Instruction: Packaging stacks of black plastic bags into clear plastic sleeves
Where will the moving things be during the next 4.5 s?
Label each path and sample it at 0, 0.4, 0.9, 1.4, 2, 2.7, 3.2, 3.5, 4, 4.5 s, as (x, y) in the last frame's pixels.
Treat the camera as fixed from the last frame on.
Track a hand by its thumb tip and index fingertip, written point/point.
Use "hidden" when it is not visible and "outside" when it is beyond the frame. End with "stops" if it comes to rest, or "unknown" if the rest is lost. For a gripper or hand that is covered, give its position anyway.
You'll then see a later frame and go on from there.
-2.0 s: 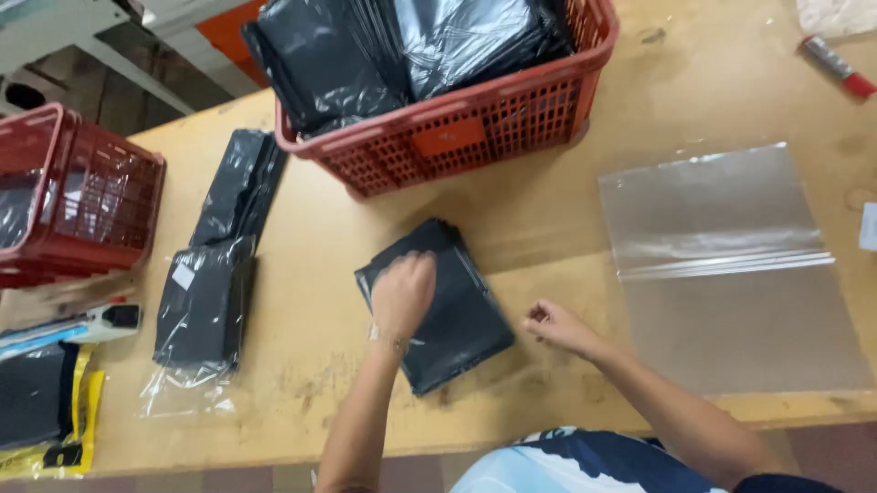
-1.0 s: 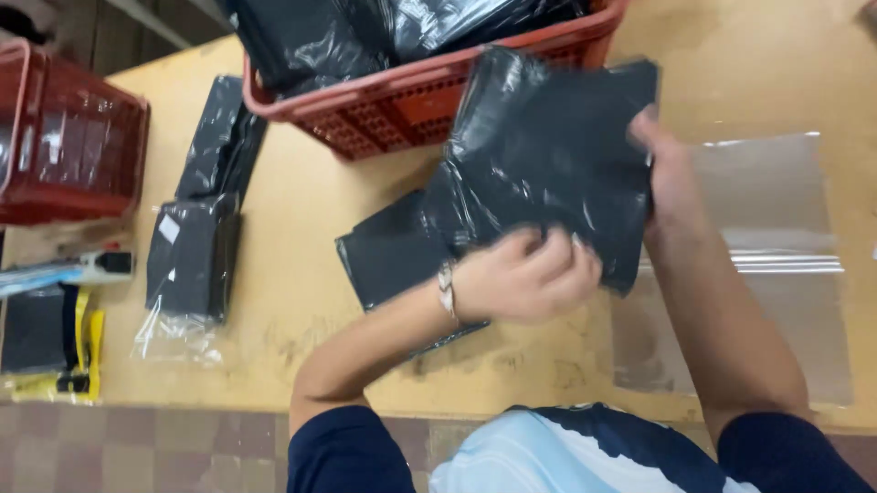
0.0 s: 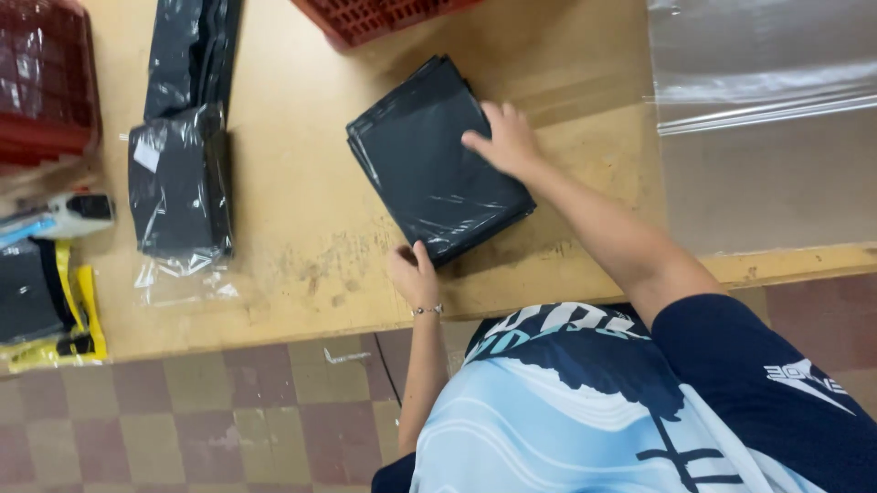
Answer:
stack of folded black plastic bags: (438, 162) (454, 199) (504, 178) (510, 150) stops
clear plastic sleeve: (770, 116) (770, 116) (719, 128) (728, 126) (790, 119) (742, 151) (730, 146) (723, 148) (736, 137) (729, 137)
left hand: (417, 242)/(407, 245) (431, 279)/(415, 259) (591, 181)/(588, 159) (698, 110)/(694, 79) (708, 36)/outside (715, 59)/(731, 56) (684, 55)/(694, 53) (652, 63)/(662, 55) (656, 62)/(664, 52) (635, 70)/(638, 53)
right hand: (464, 137)/(484, 108) (499, 207)/(519, 190) (823, 10)/outside outside (857, 46)/(857, 54) (666, 54)/outside (647, 47)/(655, 40) (647, 53)/(650, 49) (644, 43)/(648, 38) (618, 62)/(633, 45)

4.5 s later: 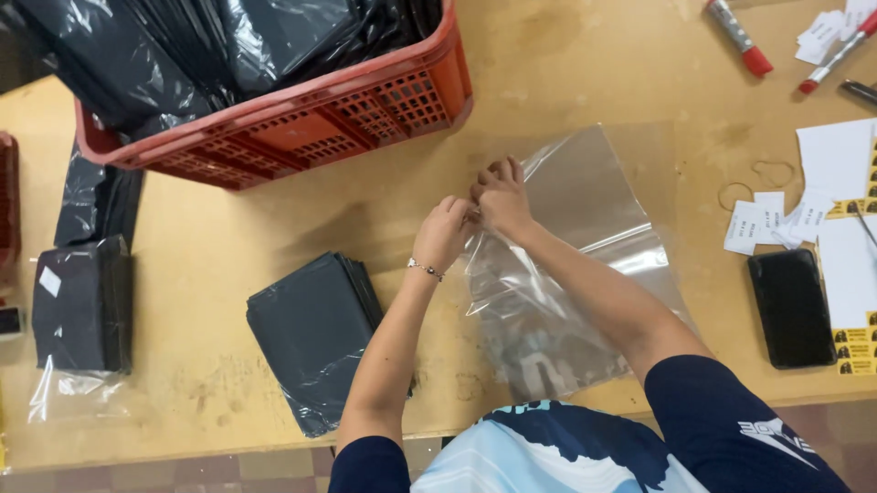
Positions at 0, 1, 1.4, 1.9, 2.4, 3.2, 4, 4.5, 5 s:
clear plastic sleeve: (569, 274) (390, 312) (310, 291) (288, 323) (271, 293) (298, 340) (262, 299) (223, 225) (278, 231)
left hand: (472, 225)/(471, 212) (287, 289)/(279, 288) (264, 299)/(230, 278) (366, 416)/(317, 384) (321, 368)/(320, 367) (294, 373)/(293, 368) (200, 368)/(196, 372) (172, 295)/(177, 296) (276, 316)/(276, 316)
right hand: (464, 212)/(477, 197) (482, 302)/(445, 256) (358, 285)/(358, 276) (343, 259)/(343, 261) (316, 362)/(329, 328) (317, 376)/(326, 364) (333, 278)/(340, 278) (297, 233)/(294, 233) (352, 253)/(360, 248)

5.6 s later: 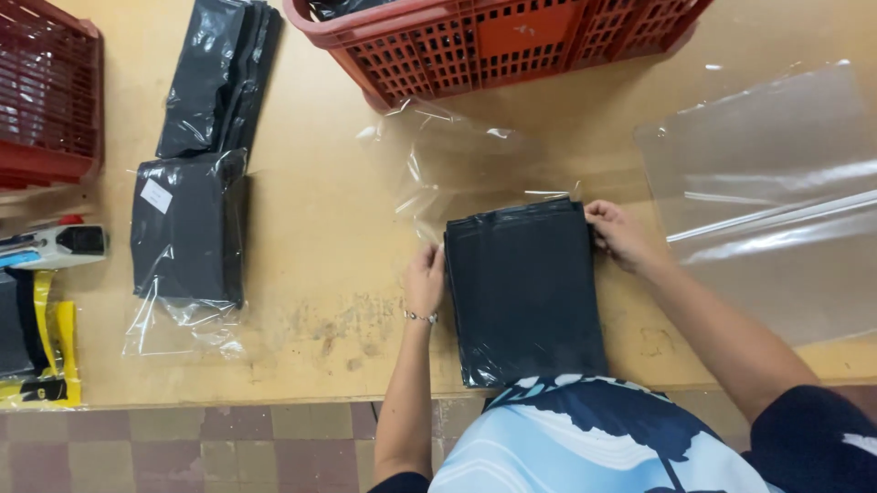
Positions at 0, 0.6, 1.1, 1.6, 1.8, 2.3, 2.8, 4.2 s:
clear plastic sleeve: (473, 171) (502, 170) (505, 174) (504, 172) (498, 173) (495, 190) (487, 198) (507, 264)
left hand: (441, 247)/(445, 255) (465, 235)/(442, 240) (477, 225)/(453, 241) (483, 218)/(456, 240) (483, 216)/(458, 239) (445, 272)/(446, 274) (446, 269)/(441, 276) (440, 349)/(440, 353)
right hand: (583, 214)/(580, 215) (591, 215)/(591, 219) (570, 220)/(595, 227) (577, 210)/(599, 229) (585, 201)/(603, 222) (590, 235)/(595, 235) (588, 229)/(577, 229) (606, 310)/(614, 313)

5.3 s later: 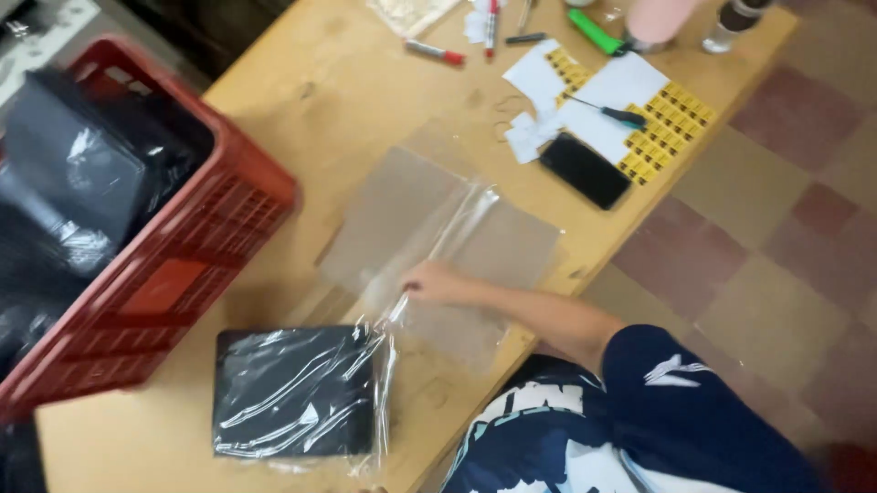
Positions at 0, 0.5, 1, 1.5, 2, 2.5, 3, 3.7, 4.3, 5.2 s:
stack of folded black plastic bags: hidden (298, 390) (298, 390) (290, 391) (288, 396) (292, 394) outside outside stops
clear plastic sleeve: hidden hidden (306, 413) (314, 397) (310, 393) (324, 389) outside outside stops
small white paper label: hidden (551, 128) (546, 117) (492, 259) (298, 370) (280, 358) (190, 458) outside stops
right hand: (404, 291)/(398, 290) (547, 143)/(547, 126) (548, 132)/(542, 101) (492, 248)/(465, 250) (340, 387)/(325, 353) (347, 340)/(341, 312) outside/(239, 458) (72, 368)/(62, 365) outside/(44, 284) outside

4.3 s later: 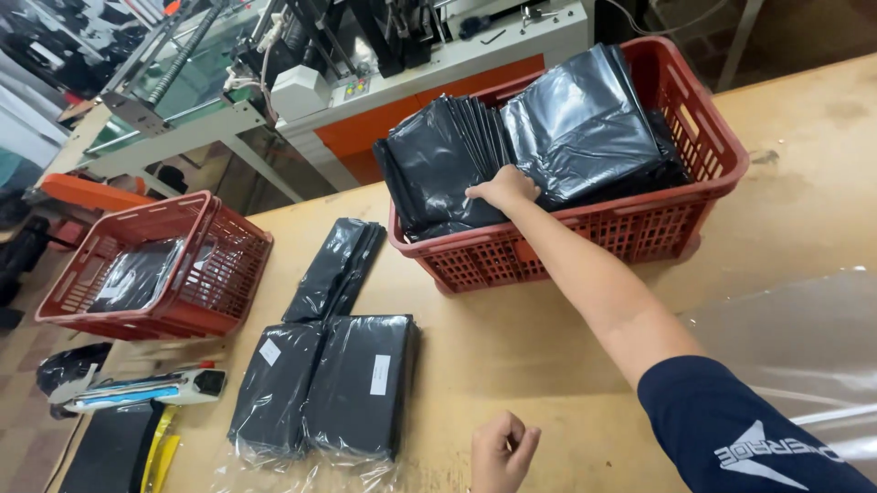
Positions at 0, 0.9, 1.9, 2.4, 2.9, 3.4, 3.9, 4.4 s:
stack of folded black plastic bags: (438, 164) (407, 133) (497, 381) (490, 391) (497, 393) (512, 394) (523, 414) (611, 458)
left hand: (534, 425)/(516, 446) (460, 408)/(485, 416) (468, 383)/(445, 375) (466, 459)/(464, 466) (503, 491)/(475, 463) (494, 470)/(501, 449) (471, 456)/(471, 452) outside
right hand: (466, 192)/(498, 187) (414, 124)/(428, 94) (528, 377)/(547, 365) (547, 427)/(564, 424) (555, 429)/(579, 418) (559, 427)/(561, 424) (559, 414)/(567, 458) (647, 468)/(645, 418)

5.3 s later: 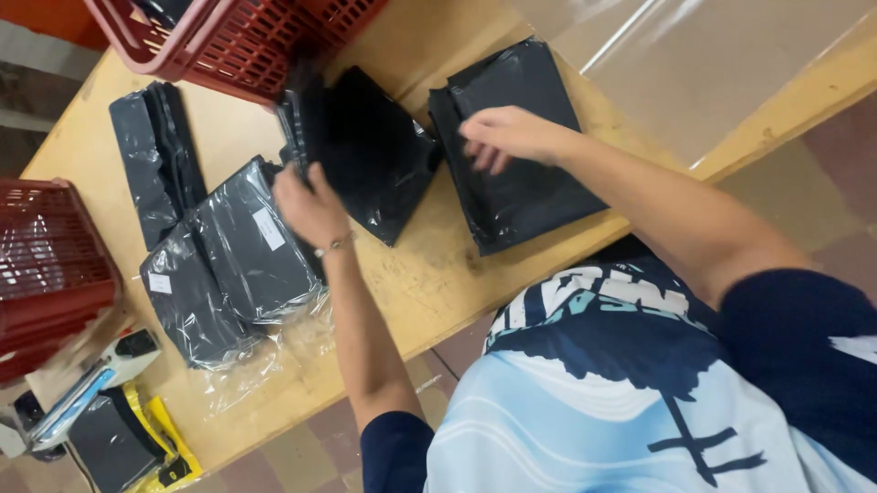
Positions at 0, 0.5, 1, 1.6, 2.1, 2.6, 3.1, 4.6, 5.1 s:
stack of folded black plastic bags: (518, 151) (514, 150) (511, 149) (506, 152) (506, 152) (506, 152) (501, 141) (466, 217) (466, 217)
folded black plastic bag bundle: (322, 130) (506, 128) (507, 140) hidden hidden hidden hidden hidden hidden
folded black plastic bag bundle: (384, 164) (384, 164) (384, 164) (351, 144) (329, 165) (475, 123) (498, 142) hidden hidden
clear plastic sleeve: (692, 55) (692, 55) (692, 55) (692, 55) (692, 55) (692, 55) (692, 55) outside outside
left hand: (313, 164)/(294, 163) (490, 221)/(503, 207) (484, 252)/(487, 244) (371, 188)/(360, 185) (316, 176)/(307, 172) (419, 187)/(411, 173) (450, 187)/(446, 196) (624, 133)/(591, 96) (675, 97)/(621, 58)
right hand: (464, 128)/(461, 139) (532, 91)/(516, 81) (533, 105)/(544, 75) (431, 144)/(437, 132) (406, 146)/(397, 122) (547, 129)/(565, 67) (537, 89)/(560, 83) outside outside

